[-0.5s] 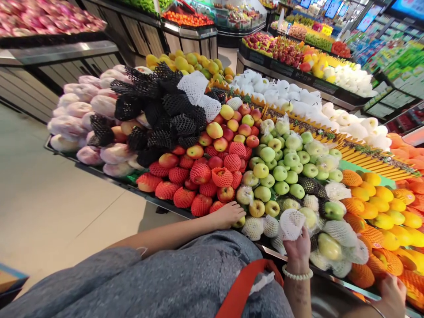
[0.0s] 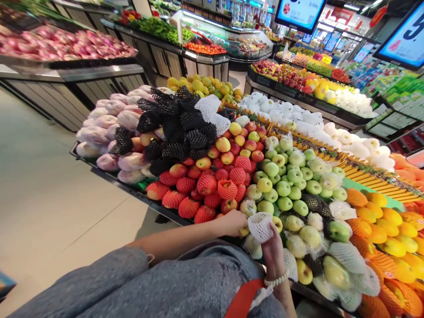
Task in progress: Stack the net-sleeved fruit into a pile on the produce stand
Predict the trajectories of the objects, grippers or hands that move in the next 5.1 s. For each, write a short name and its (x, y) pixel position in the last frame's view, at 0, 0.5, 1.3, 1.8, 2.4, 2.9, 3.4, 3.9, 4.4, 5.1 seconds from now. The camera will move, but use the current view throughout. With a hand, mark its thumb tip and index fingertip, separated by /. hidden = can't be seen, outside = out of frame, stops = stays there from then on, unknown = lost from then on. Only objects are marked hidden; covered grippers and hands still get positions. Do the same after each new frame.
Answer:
white foam net sleeve: (260, 227) (256, 186) (245, 117) (249, 123) stops
yellow-green apple: hidden hidden (271, 245) (290, 246) (290, 248) (276, 235) (284, 242) (288, 216) (283, 216) (278, 216)
white foam net sleeve: hidden hidden (271, 245) (290, 246) (289, 248) (290, 244) hidden hidden (287, 242) (281, 242)
left hand: (248, 236)/(243, 232) (254, 182)/(257, 182) (252, 148)/(254, 147) (283, 245)/(288, 233) (284, 244)/(281, 244) (285, 242)/(279, 231) (284, 246)/(282, 237) (272, 238)/(279, 227) (267, 250)/(277, 243) (257, 248)/(263, 239)
right hand: (268, 222)/(264, 219) (268, 226)/(257, 218) (268, 254)/(276, 238) (279, 249)/(293, 240) (296, 253)/(294, 236) (299, 249)/(297, 244) (275, 241)/(288, 230) (280, 217)/(292, 211) unknown

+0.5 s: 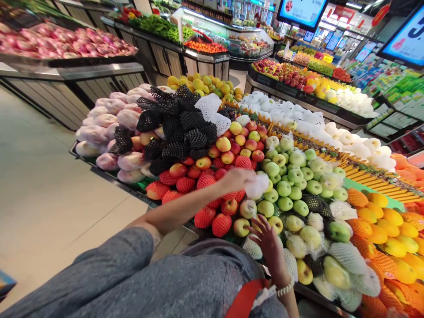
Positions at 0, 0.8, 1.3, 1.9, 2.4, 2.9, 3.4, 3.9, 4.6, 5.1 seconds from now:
white foam net sleeve: (257, 185) (246, 116) (250, 122) stops
yellow-green apple: hidden (272, 245) (291, 246) (291, 248) (277, 235) (284, 242) (288, 216) (284, 216) (279, 215) (281, 217)
white foam net sleeve: hidden (272, 245) (291, 246) (289, 248) (291, 244) hidden hidden (288, 242) (282, 241) (276, 241)
left hand: (255, 182)/(258, 181) (253, 147)/(255, 146) (283, 245)/(289, 233) (284, 244)/(282, 244) (286, 242)/(280, 231) (285, 246)/(283, 237) (273, 238)/(280, 227) (268, 249)/(277, 242) (257, 247)/(264, 239) (264, 246)/(273, 230)
right hand: (269, 226)/(258, 218) (269, 253)/(276, 238) (280, 249)/(294, 240) (296, 253)/(295, 235) (300, 249)/(298, 244) (276, 241)/(288, 230) (281, 216)/(293, 211) unknown

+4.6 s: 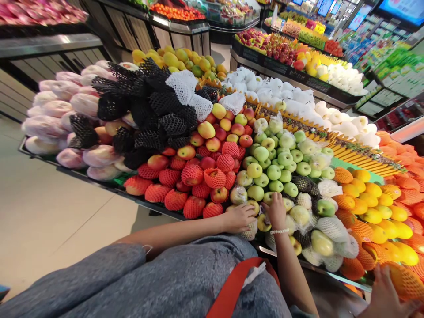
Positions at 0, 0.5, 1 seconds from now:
white foam net sleeve: (272, 223) (267, 223) (206, 136)
left hand: (249, 230)/(256, 222) (256, 229)/(264, 213) (210, 154)/(204, 142)
right hand: (262, 202)/(268, 197) (272, 203)/(274, 205) (265, 209)/(268, 203)

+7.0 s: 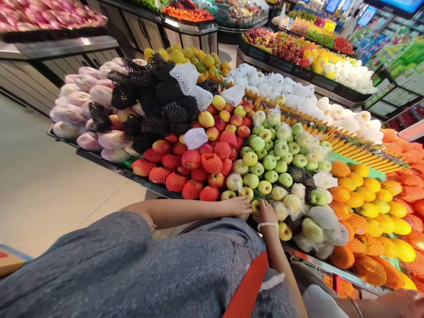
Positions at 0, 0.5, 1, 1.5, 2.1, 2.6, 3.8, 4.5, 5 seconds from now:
yellow-green apple: (242, 213) (243, 211) (251, 211) (260, 212) (263, 209) (255, 194) (246, 195) (261, 201) (261, 201)
white foam net sleeve: (242, 214) (243, 211) (250, 211) (258, 211) (243, 178) (222, 167) (141, 54) (147, 51) (151, 50)
right hand: (257, 216)/(257, 201) (258, 209)/(262, 196) (258, 216)/(255, 210) (248, 217)/(262, 207) (269, 212)/(262, 204) (246, 201)/(256, 188) (241, 199)/(249, 193) (297, 218)/(310, 213) (322, 214)/(331, 215)

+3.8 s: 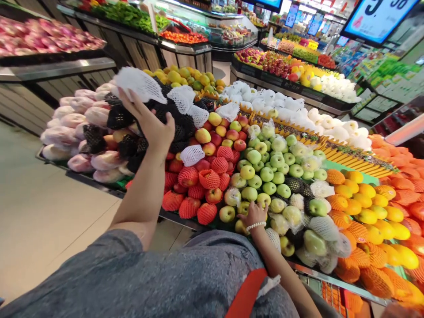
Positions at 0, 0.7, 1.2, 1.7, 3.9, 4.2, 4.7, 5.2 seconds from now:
yellow-green apple: (245, 209) (260, 215) stops
white foam net sleeve: (139, 84) (144, 78) (146, 75) stops
plastic-wrapped green apple: (323, 228) (323, 228) (323, 227) (323, 228) (295, 223) (293, 223) (289, 226) (280, 197)
white foam net sleeve: (323, 228) (323, 228) (324, 226) (324, 226) (149, 62) (182, 97) (176, 103) (176, 103)
right hand: (240, 214)/(248, 207) (297, 231)/(310, 225) (322, 226)/(331, 226) (324, 223)/(335, 228) (314, 236)/(293, 218) (304, 233)/(300, 215) (292, 229)/(288, 207) (300, 218)/(289, 203)

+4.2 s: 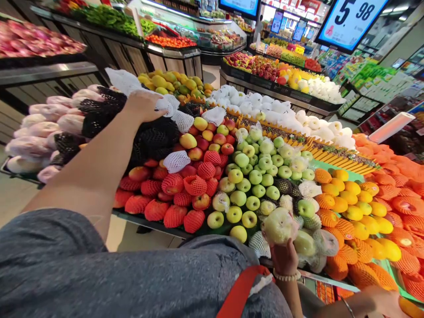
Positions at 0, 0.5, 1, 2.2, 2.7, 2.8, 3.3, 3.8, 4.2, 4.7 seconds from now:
plastic-wrapped green apple: (280, 226) (274, 229) (265, 200) (256, 137) stops
white foam net sleeve: (159, 103) (144, 111) (144, 111) (144, 111) (195, 149) (193, 150) (202, 147) (260, 206) (196, 159) (156, 138)
large green apple: (305, 208) (305, 208) (305, 208) hidden hidden hidden (294, 207) (257, 229) (281, 179) (282, 171)
black foam net sleeve: (296, 207) (296, 207) (296, 207) (296, 207) hidden hidden hidden (247, 209) (206, 176) (178, 160)
left hand: (178, 109)/(161, 103) (199, 123)/(187, 103) (263, 212)/(273, 190) (256, 152)/(257, 138) (194, 157)/(196, 151) (191, 157)/(192, 152) (202, 161)/(200, 149) (243, 214)/(249, 202) (200, 175)/(199, 171) (172, 162)/(165, 155)
right hand: (289, 236)/(286, 217) (275, 233)/(273, 210) (284, 220)/(275, 206) unknown

